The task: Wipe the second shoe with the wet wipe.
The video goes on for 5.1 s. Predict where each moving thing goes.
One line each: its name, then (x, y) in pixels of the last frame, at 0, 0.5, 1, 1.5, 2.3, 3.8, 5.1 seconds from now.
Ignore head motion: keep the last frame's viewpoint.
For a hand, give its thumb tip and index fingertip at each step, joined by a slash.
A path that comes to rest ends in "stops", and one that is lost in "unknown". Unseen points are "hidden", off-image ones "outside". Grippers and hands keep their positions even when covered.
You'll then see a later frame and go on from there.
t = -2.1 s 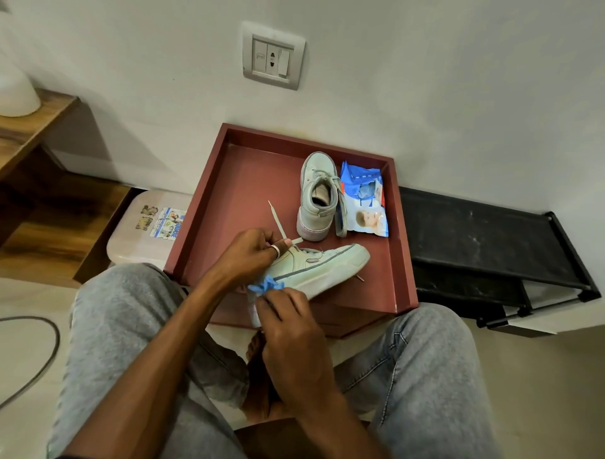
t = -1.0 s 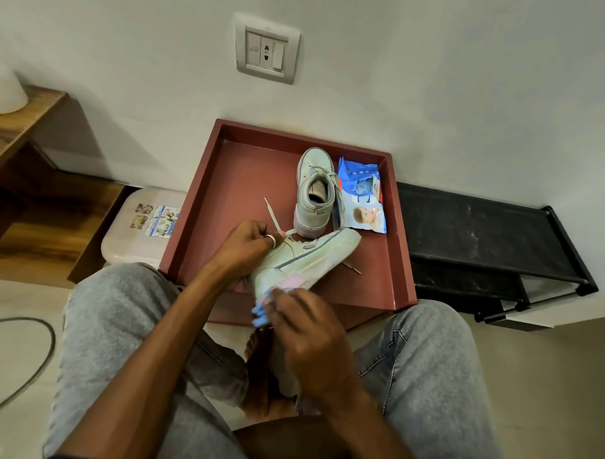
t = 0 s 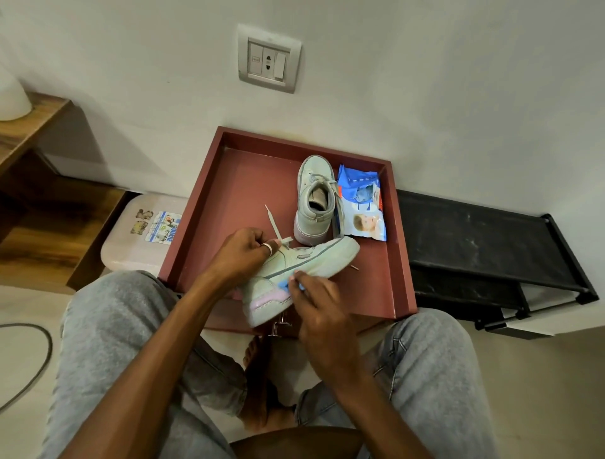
pale green sneaker: (297, 272) (296, 273) (297, 277) (331, 268) (351, 271) (318, 263) (320, 278)
blue wet wipe: (289, 285) (324, 279) (358, 273) hidden hidden (283, 286) hidden
left hand: (280, 238)/(267, 255) (291, 246)/(275, 253) (302, 230)/(286, 255) (338, 186)/(329, 222) (284, 252)/(270, 233) (281, 305)/(265, 243) (261, 320)/(266, 264)
right hand: (313, 302)/(296, 275) (363, 258)/(354, 248) (374, 287)/(368, 264) (313, 312)/(369, 258) (403, 283)/(398, 252) (304, 291)/(294, 272) (282, 287)/(270, 275)

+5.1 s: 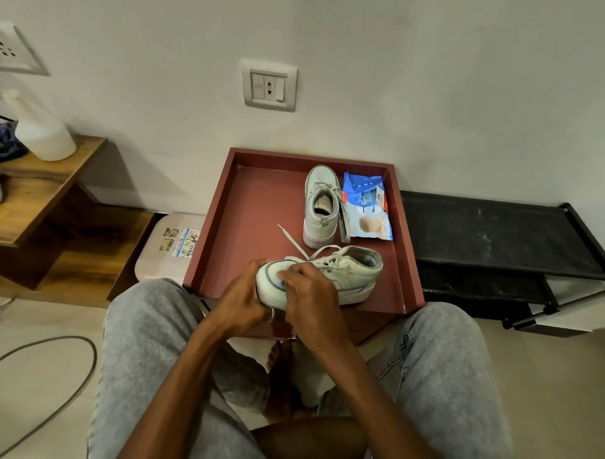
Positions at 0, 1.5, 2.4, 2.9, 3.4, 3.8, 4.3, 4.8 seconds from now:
pale green sneaker: (326, 276) (323, 270) (313, 270) (313, 266) stops
blue wet wipe: hidden (306, 269) (327, 257) (320, 264) (317, 261) (326, 251) (338, 238) (351, 241)
left hand: (274, 317)/(276, 266) (289, 313)/(281, 268) (292, 303)/(279, 266) (294, 297)/(273, 261) (289, 298)/(272, 265) (287, 297)/(272, 268) (288, 296)/(272, 269) (282, 291)/(272, 269)
right hand: (290, 285)/(280, 275) (317, 284)/(306, 274) (343, 272)/(331, 262) (326, 270)/(322, 259) (335, 274)/(321, 260) (337, 271)/(322, 254) (339, 258)/(328, 244) (355, 251)/(350, 237)

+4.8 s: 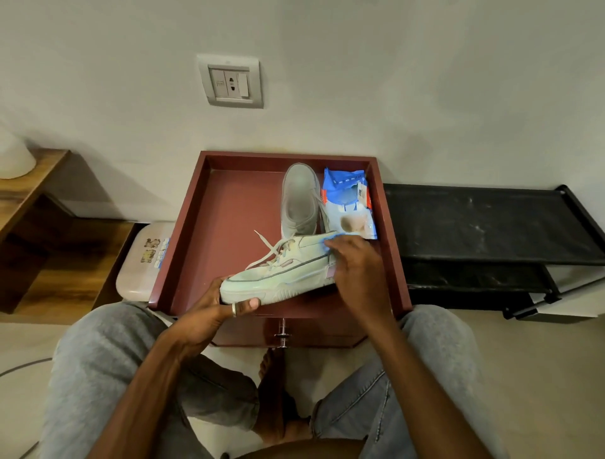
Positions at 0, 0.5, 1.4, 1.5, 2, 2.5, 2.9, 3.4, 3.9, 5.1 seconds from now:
blue wet wipe: (327, 245) (338, 241) (331, 242) (300, 255) (293, 254) (249, 272) (267, 278) (251, 279) (292, 263) (331, 243)
left hand: (255, 305)/(248, 280) (256, 306)/(249, 280) (256, 307)/(250, 279) (257, 308)/(248, 280) (259, 304)/(249, 280) (259, 319)/(248, 283) (261, 310)/(250, 283) (261, 317)/(250, 283) (261, 303)/(266, 277) (262, 304)/(264, 276)
right hand: (333, 256)/(326, 241) (343, 251)/(337, 236) (339, 251)/(331, 239) (310, 275)/(294, 260) (302, 280)/(287, 264) (263, 296)/(247, 288) (290, 290)/(271, 282) (265, 299)/(250, 288) (307, 281)/(294, 273) (328, 257)/(329, 248)

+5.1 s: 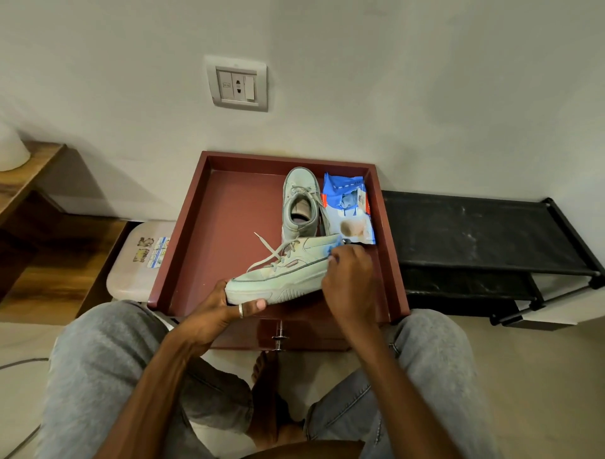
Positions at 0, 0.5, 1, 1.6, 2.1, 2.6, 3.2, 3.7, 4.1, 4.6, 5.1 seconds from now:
pale green sneaker: (288, 274) (291, 274) (287, 274) (291, 276) (291, 276) (286, 273) (288, 271) (289, 270) (289, 270) (299, 266) (300, 264)
blue wet wipe: (334, 247) (346, 252) (340, 249) (349, 250) (341, 261) (330, 256) (339, 253) (324, 262) (303, 270) (219, 276) (229, 275)
left hand: (265, 305)/(265, 278) (265, 309)/(262, 280) (261, 306)/(254, 279) (262, 311)/(253, 281) (266, 307)/(265, 280) (267, 301)/(271, 277) (263, 301)/(270, 280) (263, 299)/(270, 282) (267, 302)/(267, 281) (251, 304)/(243, 282) (252, 292)/(249, 287)
right hand: (330, 260)/(331, 252) (343, 258)/(349, 244) (342, 252)/(345, 241) (351, 254)/(348, 245) (342, 264)/(343, 253) (337, 274)/(331, 255) (341, 272)/(338, 258) (330, 285)/(321, 267) (320, 291)/(304, 275) (227, 292)/(218, 292) (221, 279)/(219, 279)

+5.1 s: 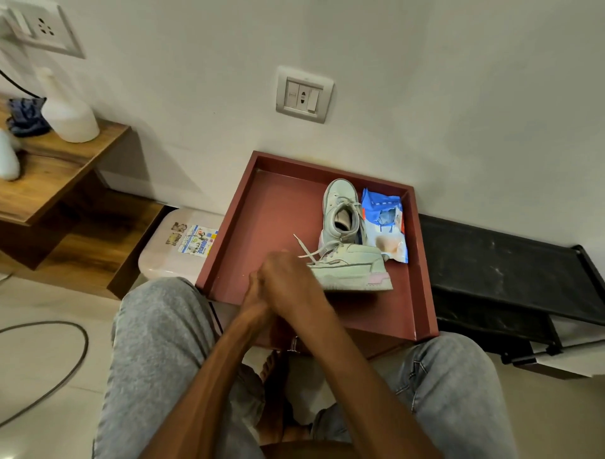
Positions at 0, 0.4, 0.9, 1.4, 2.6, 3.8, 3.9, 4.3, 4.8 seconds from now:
pale green sneaker: (338, 270) (345, 269) (347, 269) (339, 263) (336, 272) (339, 282) (338, 283) (332, 258) (355, 266)
blue wet wipe: (278, 269) (286, 270) (279, 275) (309, 272) (377, 277) (398, 288) (401, 287) (404, 285) (397, 274)
left hand: (291, 289)/(286, 285) (297, 294)/(269, 271) (298, 297)/(269, 269) (306, 293)/(272, 268) (305, 281)/(298, 271) (306, 308)/(295, 271) (305, 310)/(295, 271) (271, 243)/(282, 238) (276, 265)/(288, 292)
right hand: (271, 272)/(268, 272) (293, 280)/(284, 279) (290, 269)/(285, 266) (321, 285)/(306, 275) (376, 290)/(376, 275) (405, 284)/(404, 272) (387, 281)/(390, 272) (366, 290)/(387, 262) (355, 273)/(405, 245)

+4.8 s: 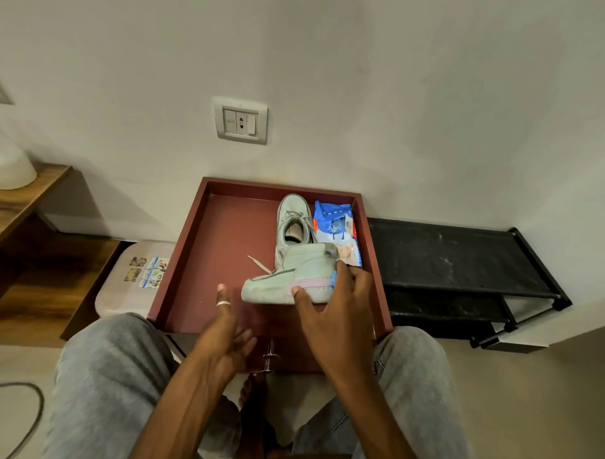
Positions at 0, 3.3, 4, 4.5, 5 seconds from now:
pale green sneaker: (295, 277) hidden (263, 300) (259, 298) (252, 287)
blue wet wipe: (335, 279) hidden (287, 290) (283, 328) hidden

